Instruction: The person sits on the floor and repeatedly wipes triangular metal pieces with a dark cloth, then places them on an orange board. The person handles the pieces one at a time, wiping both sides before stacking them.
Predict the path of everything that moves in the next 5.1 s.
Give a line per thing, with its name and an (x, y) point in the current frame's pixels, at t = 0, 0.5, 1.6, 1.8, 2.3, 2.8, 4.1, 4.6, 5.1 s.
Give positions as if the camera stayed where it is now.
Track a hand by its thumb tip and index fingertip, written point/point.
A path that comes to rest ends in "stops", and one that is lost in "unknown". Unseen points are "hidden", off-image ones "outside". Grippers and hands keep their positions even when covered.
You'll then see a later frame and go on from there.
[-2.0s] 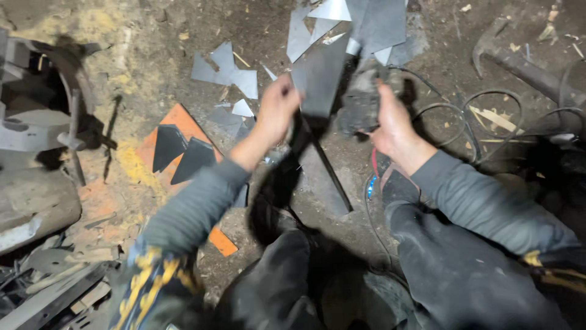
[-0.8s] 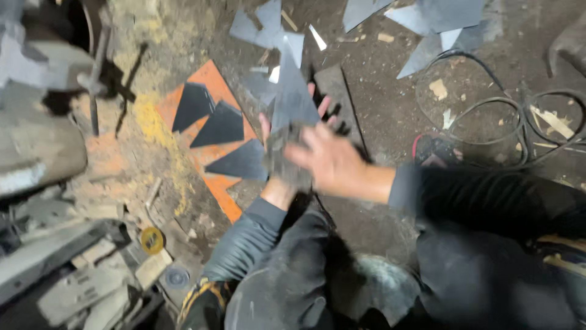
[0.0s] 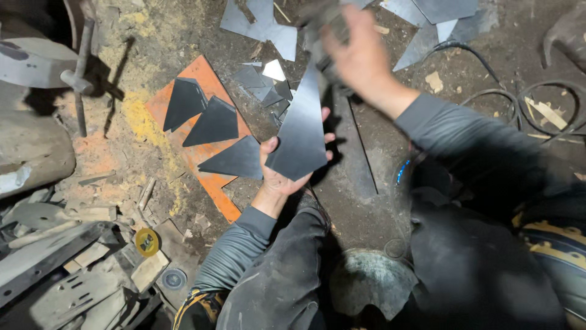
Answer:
dark cloth: (322, 35) (336, 107) (289, 141) (298, 112) (296, 144) (352, 33) (392, 126) (393, 128) (395, 123)
triangular metal piece: (300, 133) (304, 105) (290, 174) (303, 149) (295, 99) (324, 152) (211, 131) (212, 131) (210, 121)
left hand: (272, 139)/(309, 107) (288, 116)/(288, 90) (251, 104)/(278, 82) (277, 114)/(307, 101) (276, 119)/(310, 103) (303, 154)/(339, 133) (211, 146)/(215, 141) (212, 144)/(221, 146) (236, 133)/(192, 120)
right hand: (329, 41)/(335, 18) (334, 97)/(319, 105) (305, 160)/(291, 125) (304, 131)/(302, 96) (311, 157)/(298, 132) (354, 36)/(364, 12) (389, 110)/(397, 103) (390, 111)/(397, 104) (396, 110)/(403, 101)

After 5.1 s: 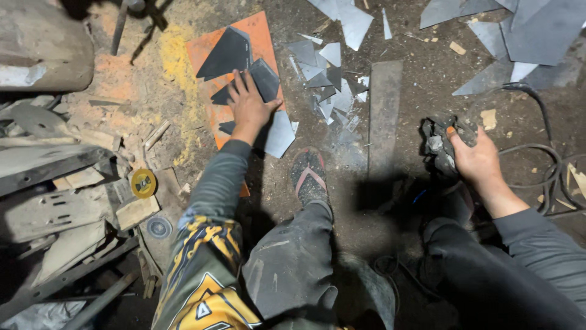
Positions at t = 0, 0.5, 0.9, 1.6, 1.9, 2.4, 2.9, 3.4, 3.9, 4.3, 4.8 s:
dark cloth: (443, 144) (457, 138) (500, 124) (545, 123) (482, 102) (434, 100) (436, 96) (359, 144) (384, 98) (387, 106) (421, 132)
triangular metal piece: (542, 35) (542, 35) (542, 35) (524, 31) (461, 95) (397, 120) (380, 99) (391, 76) (381, 122) (381, 147) (401, 103)
left hand: (278, 102)/(240, 74) (281, 93)/(246, 64) (465, 40)/(449, 45) (492, 36)/(488, 27) (421, 110)/(412, 105) (372, 88)/(417, 93) (341, 83)/(398, 81) (346, 87)/(398, 75) (352, 91)/(400, 94) (365, 112)/(405, 120) (365, 98)/(390, 82)
right hand: (451, 131)/(459, 125) (466, 130)/(477, 122) (517, 114)/(502, 110) (585, 113)/(563, 105) (507, 89)/(489, 85) (438, 91)/(445, 79) (409, 128)/(432, 89) (371, 142)/(377, 113) (379, 121)/(399, 90) (393, 116)/(408, 92) (437, 96)/(415, 100)

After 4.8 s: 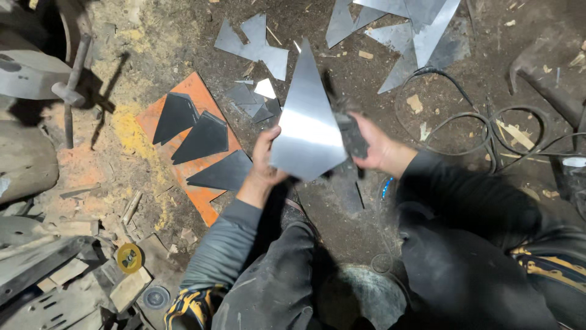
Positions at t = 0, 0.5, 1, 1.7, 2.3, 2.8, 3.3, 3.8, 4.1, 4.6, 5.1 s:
dark cloth: (350, 138) (281, 136) (284, 150) (284, 162) (355, 58) (384, 127) (385, 129) (427, 101) (444, 97) (457, 104) (399, 104)
triangular metal piece: (306, 124) (278, 156) (279, 141) (279, 119) (301, 174) (220, 182) (225, 167) (224, 171) stops
triangular metal piece: (433, 31) (433, 31) (433, 31) (433, 31) (433, 31) (433, 31) (433, 31) (433, 31) (432, 21) (433, 17) (368, 123)
left hand: (278, 129)/(301, 106) (255, 124)/(286, 113) (257, 129)/(293, 112) (258, 131)/(293, 109) (272, 153)/(325, 155) (207, 199)/(208, 194) (241, 179)/(210, 170) (376, 65)/(370, 59) (424, 56)/(408, 58) (416, 30)/(408, 42) (345, 117)/(346, 127)
right hand: (350, 103)/(333, 113) (284, 150)/(288, 114) (290, 164)/(292, 136) (289, 176)/(285, 149) (350, 56)/(361, 43) (383, 110)/(390, 104) (380, 111)/(389, 106) (436, 90)/(429, 89) (457, 85)/(448, 84) (472, 88)/(461, 87) (394, 94)/(389, 86)

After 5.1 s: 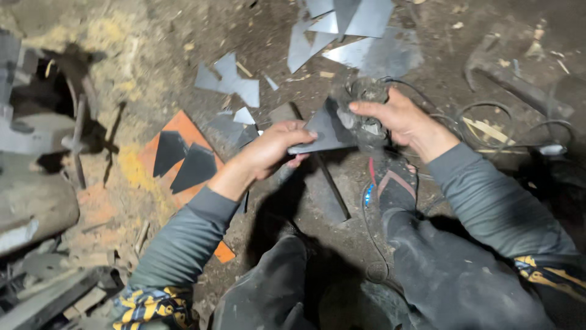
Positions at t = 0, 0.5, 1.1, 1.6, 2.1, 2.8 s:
dark cloth: (363, 110) (293, 144) (253, 148) (278, 66) (315, 149) (264, 162)
triangular metal piece: (325, 131) (247, 122) (244, 118) (265, 169) (272, 151) (249, 131)
left hand: (310, 127)/(315, 137) (235, 130)/(244, 102) (228, 141)/(263, 122) (241, 168)/(279, 138) (255, 150)/(258, 127) (234, 149)/(266, 130)
right hand: (357, 101)/(352, 94) (288, 137)/(289, 125) (271, 157)/(252, 133) (286, 72)/(287, 55) (308, 118)/(288, 134) (275, 171)/(267, 146)

